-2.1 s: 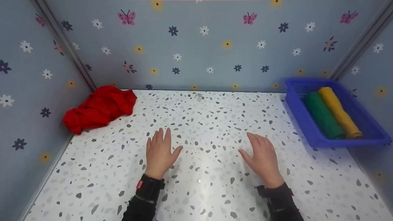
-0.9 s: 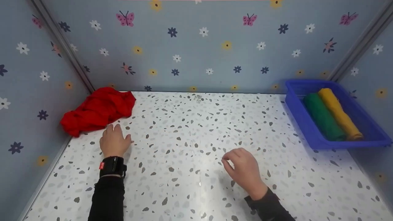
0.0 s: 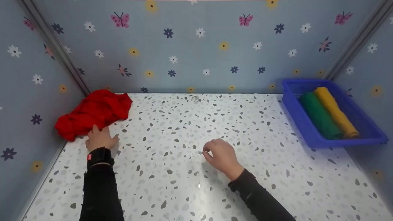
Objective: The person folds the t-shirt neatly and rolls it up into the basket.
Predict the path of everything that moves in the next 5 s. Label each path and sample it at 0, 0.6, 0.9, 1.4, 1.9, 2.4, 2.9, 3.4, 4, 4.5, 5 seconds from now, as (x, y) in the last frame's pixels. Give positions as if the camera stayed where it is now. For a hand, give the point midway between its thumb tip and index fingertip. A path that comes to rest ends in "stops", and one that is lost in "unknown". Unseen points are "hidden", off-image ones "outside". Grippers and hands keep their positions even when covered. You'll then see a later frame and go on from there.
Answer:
red t-shirt: (95, 114) (95, 114) (95, 114) (95, 114) (95, 113) (97, 114) (110, 116) (131, 120) (159, 134) (173, 144) (177, 150)
left hand: (108, 130) (108, 133) (109, 134) (107, 129) (99, 129) (94, 125) (100, 111) (124, 108) (159, 119) (178, 134) (190, 144)
right hand: (200, 149) (193, 148) (193, 147) (192, 146) (191, 145) (191, 145) (193, 144) (197, 137) (203, 125) (205, 122) (209, 132)

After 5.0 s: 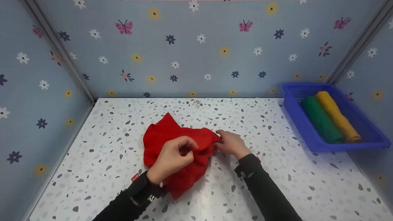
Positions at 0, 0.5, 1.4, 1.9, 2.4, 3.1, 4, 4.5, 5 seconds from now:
red t-shirt: (178, 153) (185, 151) (197, 135) (198, 119) (198, 133) (199, 141) (198, 141) (194, 142) (198, 138)
left hand: (191, 147) (178, 143) (164, 120) (157, 92) (169, 102) (168, 119) (163, 144) (141, 131) (121, 122)
right hand: (211, 136) (225, 132) (255, 102) (268, 84) (261, 89) (238, 116) (216, 139) (240, 120) (268, 110)

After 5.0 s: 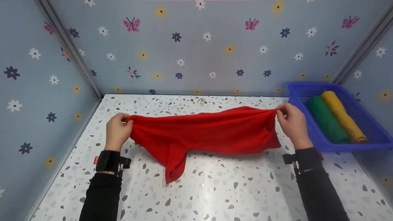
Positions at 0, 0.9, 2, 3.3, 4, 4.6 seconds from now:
red t-shirt: (201, 134) (209, 143) (216, 142) (213, 131) (209, 121) (202, 140)
left hand: (127, 117) (136, 160) (163, 126) (155, 102) (142, 89) (142, 137)
right hand: (272, 109) (272, 150) (267, 123) (275, 97) (278, 83) (268, 131)

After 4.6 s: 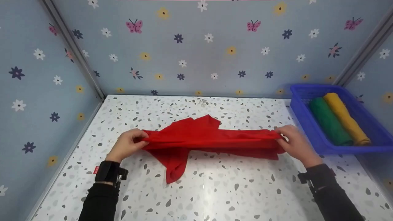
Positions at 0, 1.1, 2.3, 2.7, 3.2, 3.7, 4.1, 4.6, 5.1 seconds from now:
red t-shirt: (203, 141) (203, 153) (204, 153) (204, 153) (206, 152) (205, 157) stops
left hand: (143, 138) (139, 170) (166, 126) (168, 126) (169, 121) (176, 163) (179, 174) (176, 159) (172, 154)
right hand: (270, 133) (265, 173) (258, 158) (262, 159) (269, 144) (261, 152) (254, 169) (249, 166) (254, 159)

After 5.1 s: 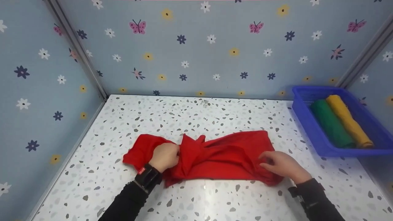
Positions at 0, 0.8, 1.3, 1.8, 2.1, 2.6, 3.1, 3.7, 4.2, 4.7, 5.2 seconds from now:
red t-shirt: (205, 158) (209, 156) (206, 146) (204, 141) (206, 148) (205, 148) (204, 153) (208, 169) (210, 172) (212, 172) (211, 176)
left hand: (173, 154) (154, 129) (133, 105) (138, 105) (149, 124) (154, 135) (155, 141) (156, 155) (156, 155) (149, 146) (153, 141)
right hand: (255, 160) (275, 149) (284, 122) (277, 109) (263, 122) (254, 139) (261, 148) (271, 166) (273, 168) (283, 162) (276, 150)

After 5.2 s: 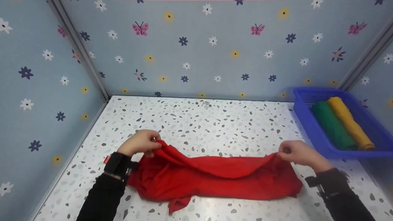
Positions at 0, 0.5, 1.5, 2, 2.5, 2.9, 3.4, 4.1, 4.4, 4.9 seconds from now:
red t-shirt: (212, 177) (216, 130) (211, 144) (211, 144) (211, 144) (210, 144) (209, 136) (208, 135) (209, 137) (208, 144)
left hand: (154, 142) (152, 72) (140, 128) (139, 134) (152, 146) (163, 147) (167, 130) (163, 132) (159, 140) (155, 150)
right hand: (277, 151) (279, 80) (272, 125) (274, 136) (263, 154) (253, 154) (248, 140) (251, 139) (255, 146) (258, 157)

